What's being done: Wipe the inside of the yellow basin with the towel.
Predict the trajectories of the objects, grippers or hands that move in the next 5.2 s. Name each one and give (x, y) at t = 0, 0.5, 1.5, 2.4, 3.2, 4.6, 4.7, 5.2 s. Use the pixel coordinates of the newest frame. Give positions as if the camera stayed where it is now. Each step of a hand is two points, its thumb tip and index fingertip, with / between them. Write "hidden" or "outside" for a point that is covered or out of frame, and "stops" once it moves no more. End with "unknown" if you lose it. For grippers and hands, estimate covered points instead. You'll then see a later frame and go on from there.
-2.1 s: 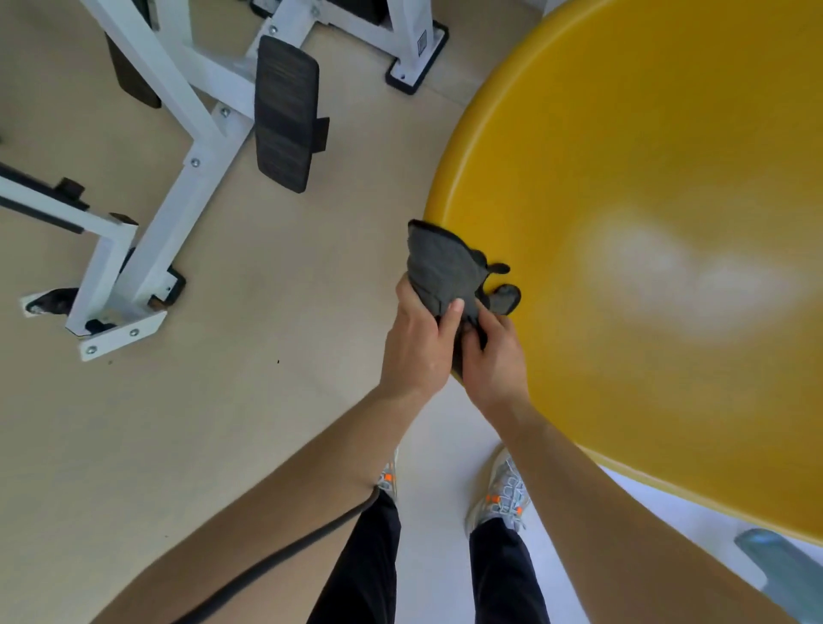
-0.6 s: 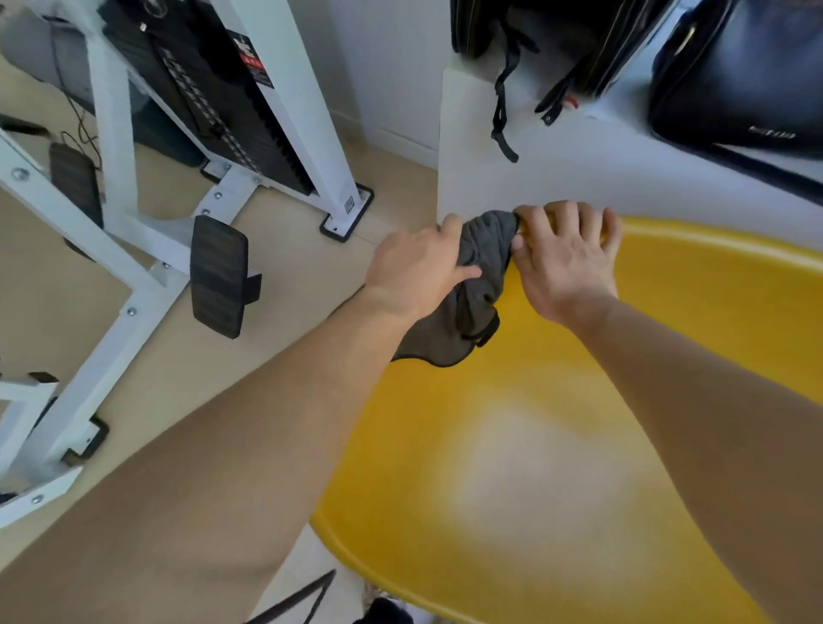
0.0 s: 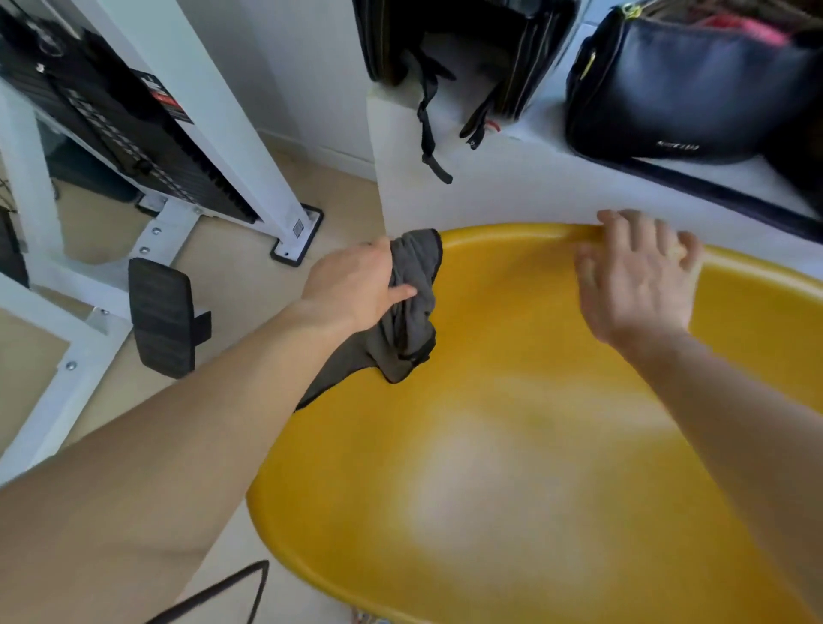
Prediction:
grey and green towel: (396, 322) (543, 276) (540, 289) (661, 309) outside outside outside outside
left hand: (415, 283)/(381, 259) (594, 262)/(580, 215) (551, 278)/(518, 248) (692, 303)/(687, 261) outside outside outside outside
right hand: (589, 246)/(606, 218) (626, 273)/(638, 220) (775, 353)/(794, 290) outside outside outside outside outside

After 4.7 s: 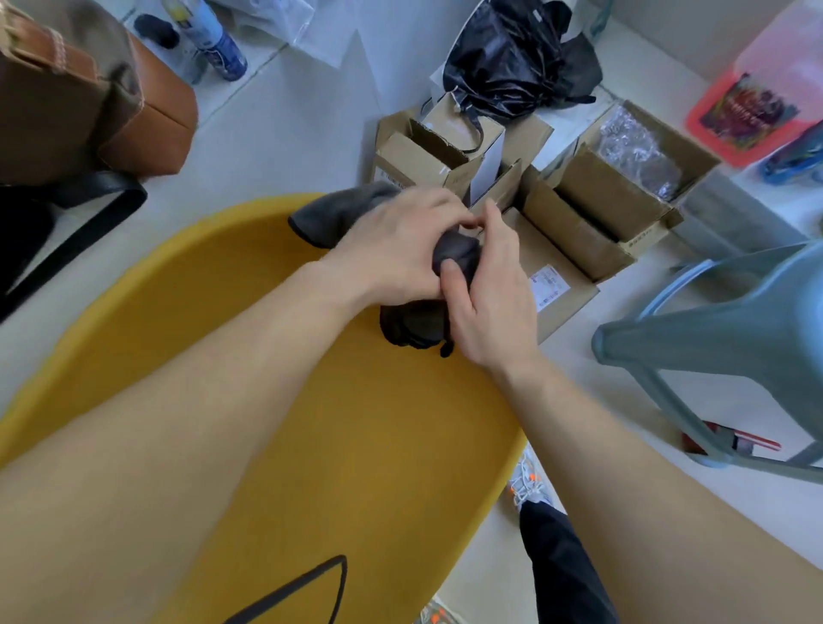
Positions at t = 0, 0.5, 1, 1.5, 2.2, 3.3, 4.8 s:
grey and green towel: (418, 273) (412, 287) (464, 342) (474, 398) (479, 420) (373, 623) outside
left hand: (456, 271)/(477, 219) (341, 215)/(324, 187) (430, 263)/(446, 223) (445, 316)/(439, 260) (453, 491)/(446, 447) outside outside
right hand: (448, 255)/(487, 201) (430, 264)/(456, 229) (480, 299)/(500, 267) (521, 349)/(536, 342) (527, 397)/(551, 385) (388, 608)/(401, 591) outside

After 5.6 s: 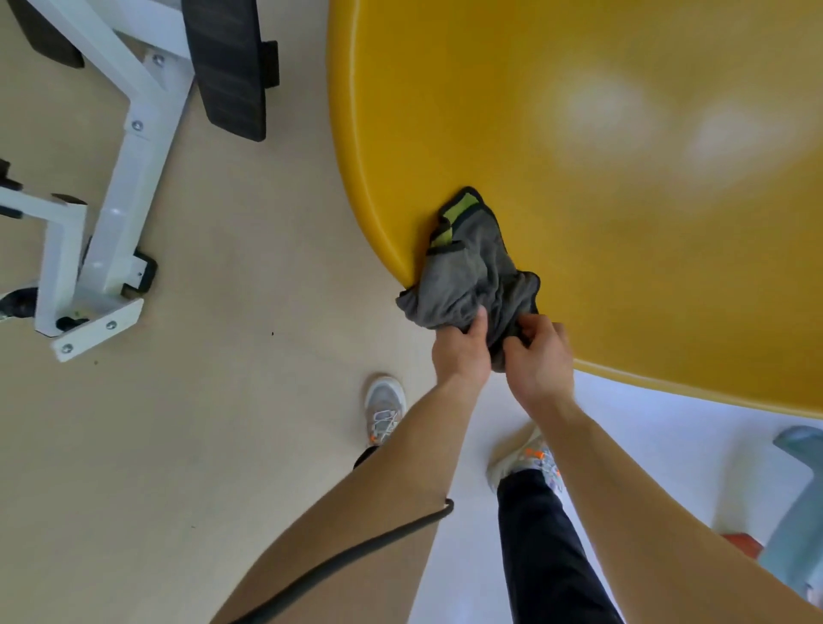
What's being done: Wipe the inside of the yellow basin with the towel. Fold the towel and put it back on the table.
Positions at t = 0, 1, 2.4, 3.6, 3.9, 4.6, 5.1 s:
grey and green towel: (469, 277) (401, 42) hidden hidden hidden hidden hidden
left hand: (482, 306)/(465, 315) (371, 117)/(328, 82) unknown
right hand: (515, 345)/(513, 323) (463, 140)/(448, 143) unknown

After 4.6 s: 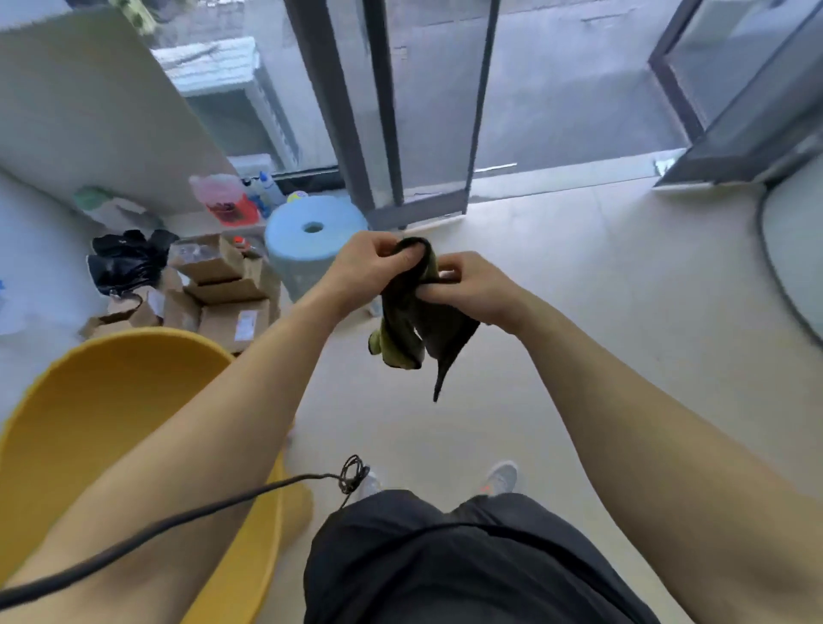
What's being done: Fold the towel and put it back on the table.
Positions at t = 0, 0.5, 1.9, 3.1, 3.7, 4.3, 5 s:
grey and green towel: (419, 315) outside outside outside outside outside outside
left hand: (422, 247)/(418, 269) outside/(813, 254) outside outside outside outside outside
right hand: (422, 295)/(413, 292) outside outside outside outside outside outside

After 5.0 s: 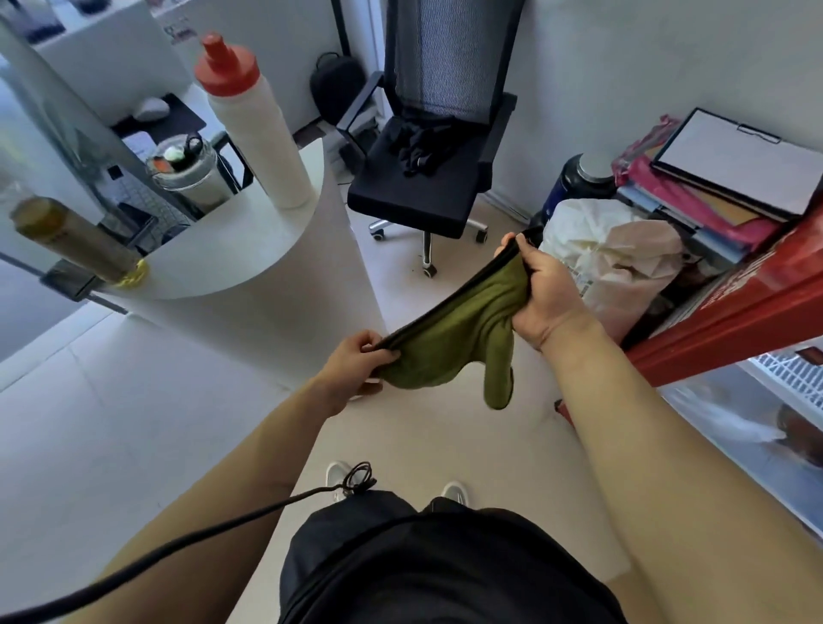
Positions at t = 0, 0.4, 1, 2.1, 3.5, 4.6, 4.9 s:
grey and green towel: (463, 329) (451, 309) (430, 343) (372, 349) (316, 315) (238, 308) (206, 256)
left hand: (400, 358)/(383, 352) (367, 347)/(359, 332) (324, 326)/(335, 324) (366, 283)/(377, 292) (300, 283)/(307, 265) (188, 276)/(180, 288) (180, 247)/(128, 211)
right hand: (513, 236)/(502, 242) (499, 224)/(486, 230) (487, 267)/(484, 276) (378, 288)/(373, 291) (365, 261)/(377, 244) (238, 296)/(229, 283) (195, 235)/(228, 220)

